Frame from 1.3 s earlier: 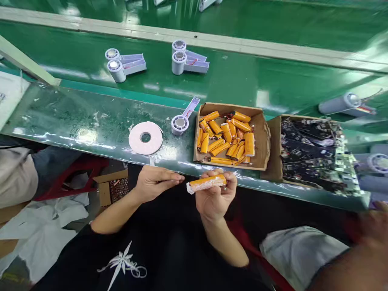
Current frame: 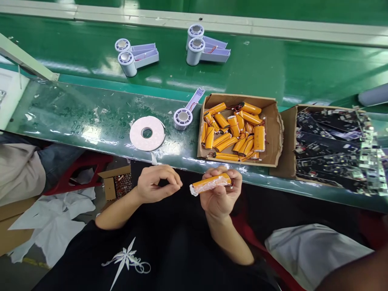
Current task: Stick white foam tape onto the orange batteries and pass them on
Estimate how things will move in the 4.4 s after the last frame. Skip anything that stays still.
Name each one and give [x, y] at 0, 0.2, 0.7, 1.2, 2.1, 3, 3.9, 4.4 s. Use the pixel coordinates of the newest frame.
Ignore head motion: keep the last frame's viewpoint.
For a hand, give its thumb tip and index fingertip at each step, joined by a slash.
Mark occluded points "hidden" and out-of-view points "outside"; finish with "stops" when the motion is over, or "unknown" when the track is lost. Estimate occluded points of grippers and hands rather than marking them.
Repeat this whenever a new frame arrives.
white foam tape roll: [147, 133] [147, 133] [147, 133] [147, 133] [147, 133] [147, 133] [144, 132] [158, 169]
orange battery: [210, 184] [210, 183] [210, 184] [208, 183] [207, 182] [198, 177] [214, 179] [207, 176]
left hand: [182, 187]/[175, 187] [172, 186]/[177, 189] [183, 195]/[176, 193] [170, 191]/[170, 196] [197, 208]/[193, 179] [186, 201]/[193, 172] [150, 155]/[149, 136] [144, 173]/[158, 177]
right hand: [217, 187]/[228, 176] [217, 187]/[226, 176] [216, 187]/[224, 176] [214, 186]/[222, 176] [212, 185]/[221, 177] [207, 180]/[214, 171] [217, 184]/[230, 173] [197, 186]/[203, 167]

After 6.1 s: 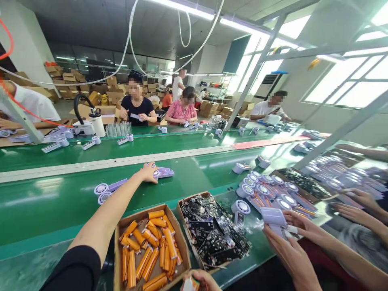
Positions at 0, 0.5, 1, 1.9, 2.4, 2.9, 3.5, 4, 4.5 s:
orange battery: [190, 284] [199, 282] [202, 267] [214, 283] outside [163, 232] [129, 195] [123, 196] [156, 192]
lavender fan housing: [108, 188] [108, 188] [108, 188] [108, 195] [109, 199] [126, 195] [125, 191] [116, 191] [149, 187]
lavender fan housing: [110, 196] [110, 196] [110, 196] outside outside stops
lavender fan housing: [159, 170] [101, 186] outside outside stops
lavender fan housing: [161, 174] [108, 194] outside outside outside stops
left hand: [157, 186]/[159, 170] [96, 209]/[98, 188] outside outside [93, 215]/[102, 206] [112, 193]/[115, 194] [115, 185]/[118, 188] [70, 229]/[76, 227] outside
right hand: [256, 245]/[263, 233] outside/[194, 280] [192, 287]/[195, 270] unknown

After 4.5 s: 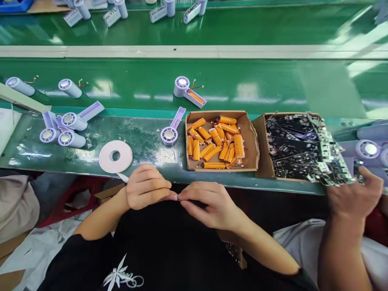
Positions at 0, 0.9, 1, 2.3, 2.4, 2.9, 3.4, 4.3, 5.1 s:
white foam tape roll: [115, 156] [115, 156] [115, 156] [120, 158] [133, 165] [133, 147] [164, 151] [179, 200] [128, 153]
orange battery: hidden hidden hidden hidden hidden hidden hidden [324, 145] [277, 129]
lavender fan housing: [172, 129] [172, 129] [172, 129] [172, 129] [172, 129] [172, 129] [172, 129] [172, 129] [162, 98]
left hand: [175, 194]/[169, 196] [180, 200]/[175, 202] [180, 202]/[174, 203] [128, 175]/[123, 163] [139, 180]/[134, 169] [150, 163]/[153, 152] [159, 165]/[171, 162] [169, 201]/[174, 189] [160, 109]/[163, 106]
right hand: [181, 201]/[175, 202] [184, 201]/[186, 209] [185, 202]/[186, 210] [160, 203]/[161, 194] [158, 211]/[159, 192] [180, 176]/[185, 174] [208, 144]/[207, 132] [308, 146]/[297, 138] [265, 134]/[282, 121]

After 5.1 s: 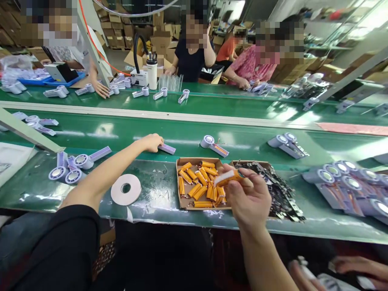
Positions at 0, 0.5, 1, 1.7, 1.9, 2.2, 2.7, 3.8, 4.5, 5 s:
white foam tape roll: [126, 189] [126, 189] [126, 189] [158, 192] [139, 180] [153, 185] [160, 192] [144, 193] stops
orange battery: [227, 177] [170, 145] [181, 140] [187, 143] stops
orange battery: hidden hidden hidden hidden hidden hidden [185, 195] hidden [164, 135] [168, 137]
lavender fan housing: [90, 158] [90, 158] [90, 158] [90, 158] [90, 158] [90, 158] [90, 158] [93, 158] [156, 140] [160, 140]
lavender fan housing: [161, 146] [166, 146] [178, 144] [180, 151] stops
left hand: [159, 153]/[161, 151] [166, 140]/[166, 143] unknown
right hand: [229, 179]/[236, 171] [169, 149]/[166, 146] [177, 155]/[175, 153] [152, 255]/[159, 258] [156, 253]/[163, 249] [180, 176]/[187, 176] [180, 202]/[183, 188] unknown

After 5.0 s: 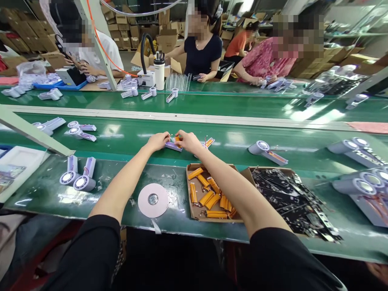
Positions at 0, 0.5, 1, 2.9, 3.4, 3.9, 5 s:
white foam tape roll: [153, 200] [153, 200] [143, 192] [174, 210] [152, 191] [150, 185] [150, 185]
orange battery: [178, 140] [185, 144] [202, 155] stops
orange battery: hidden hidden hidden [201, 201] [255, 191] [249, 197] [179, 148]
lavender fan housing: [170, 143] [179, 140] [194, 151] stops
lavender fan housing: [85, 178] [85, 178] [85, 178] [85, 178] [85, 178] [144, 149] [174, 149]
left hand: [169, 138]/[169, 139] [173, 136]/[172, 133] [139, 211]/[146, 203] [167, 220]/[181, 215] [143, 204]/[139, 187] [143, 155]/[145, 153] [173, 140]/[174, 141]
right hand: [175, 143]/[174, 136] [180, 143]/[182, 142] [183, 248]/[180, 227] [194, 215]/[192, 203] [252, 191]/[268, 181] [246, 203]/[257, 189] [175, 149]/[173, 145]

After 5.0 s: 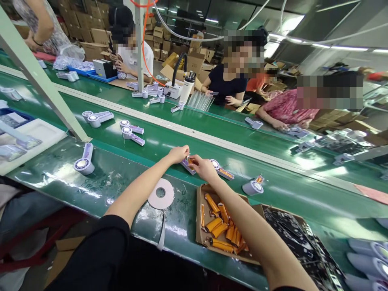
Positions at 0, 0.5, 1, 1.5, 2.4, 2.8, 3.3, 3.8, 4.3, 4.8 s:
white foam tape roll: [161, 193] [161, 193] [153, 194] [154, 187] [192, 227] [197, 239] [193, 234] [195, 232] [167, 212] [165, 212]
orange battery: [191, 162] [198, 166] [208, 170] stops
orange battery: hidden hidden hidden hidden [242, 236] [235, 234] [219, 230] [234, 237] [280, 247] [235, 224]
lavender fan housing: [187, 162] [190, 161] [200, 165] stops
left hand: [188, 153]/[189, 154] [193, 153]/[192, 152] [153, 219]/[153, 202] [156, 199]/[154, 186] [174, 231]/[188, 227] [176, 242]/[193, 240] [175, 233]/[190, 235] [185, 244]/[197, 234] [157, 228]/[168, 216] [163, 148]/[166, 144]

